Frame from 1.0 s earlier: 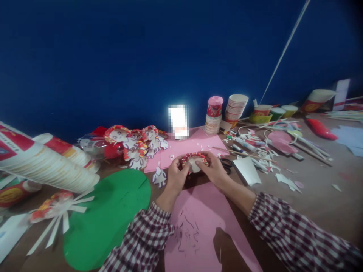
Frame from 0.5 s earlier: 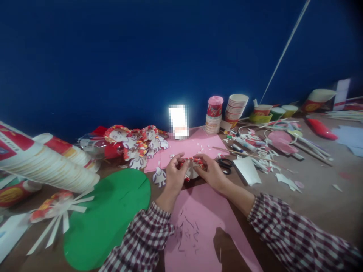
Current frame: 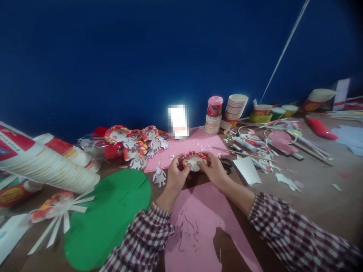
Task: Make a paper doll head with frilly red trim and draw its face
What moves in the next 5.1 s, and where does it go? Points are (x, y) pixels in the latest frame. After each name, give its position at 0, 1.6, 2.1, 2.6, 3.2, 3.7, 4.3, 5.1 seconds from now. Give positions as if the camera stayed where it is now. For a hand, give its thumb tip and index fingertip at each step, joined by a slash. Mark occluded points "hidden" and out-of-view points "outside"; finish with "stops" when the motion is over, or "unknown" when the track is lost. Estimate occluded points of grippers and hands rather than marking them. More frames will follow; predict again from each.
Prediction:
paper doll head with frilly red trim: (193, 162) (195, 178) stops
left hand: (190, 163)/(185, 154) (176, 160)/(176, 151) (184, 163)/(182, 152) (202, 172)/(202, 165) (200, 194)/(201, 186) (197, 193)/(198, 189) stops

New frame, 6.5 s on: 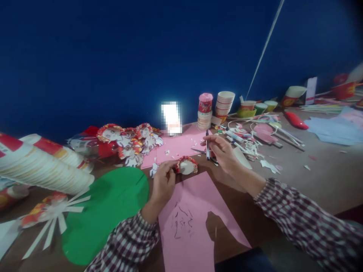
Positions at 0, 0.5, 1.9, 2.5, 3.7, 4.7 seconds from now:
paper doll head with frilly red trim: (187, 166) (184, 163) (183, 160) stops
black and white pen: (208, 145) (203, 160) (205, 159) (210, 155) (213, 156) (213, 156)
left hand: (171, 169)/(178, 163) (171, 171)/(178, 163) (188, 178)/(191, 173) stops
right hand: (209, 143)/(205, 140) (199, 163)/(198, 159) (201, 158)/(199, 156) (203, 154)/(200, 151) (201, 156)/(200, 155) (201, 156)/(201, 155)

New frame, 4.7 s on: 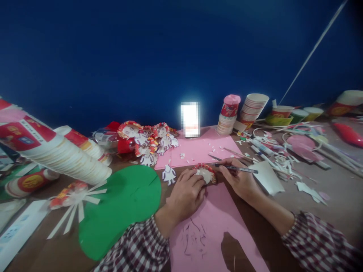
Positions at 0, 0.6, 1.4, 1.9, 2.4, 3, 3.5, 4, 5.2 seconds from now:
black and white pen: (236, 168) (237, 167) (236, 171) (234, 172) (231, 162) (221, 166) (220, 170) stops
left hand: (205, 189)/(208, 184) (204, 189)/(207, 183) (206, 191)/(208, 183) (207, 193)/(210, 183) (207, 194)/(208, 187) (208, 194)/(207, 190) (206, 195)/(204, 192) stops
right hand: (221, 167)/(221, 165) (222, 167)/(221, 167) (219, 170)/(219, 171) (219, 171)/(216, 171) (216, 164)/(216, 165) (209, 169)/(210, 169) (209, 173)/(208, 173) stops

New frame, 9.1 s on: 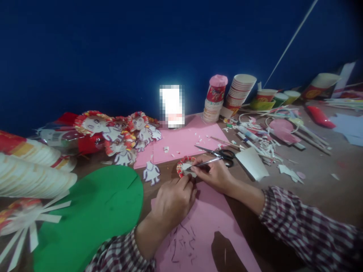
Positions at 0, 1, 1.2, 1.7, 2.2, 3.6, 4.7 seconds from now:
black and white pen: (205, 162) (206, 162) (206, 162) (216, 157) stops
right hand: (194, 168)/(193, 167) (195, 167)/(193, 166) (194, 168)/(193, 166) (201, 162)/(203, 164) stops

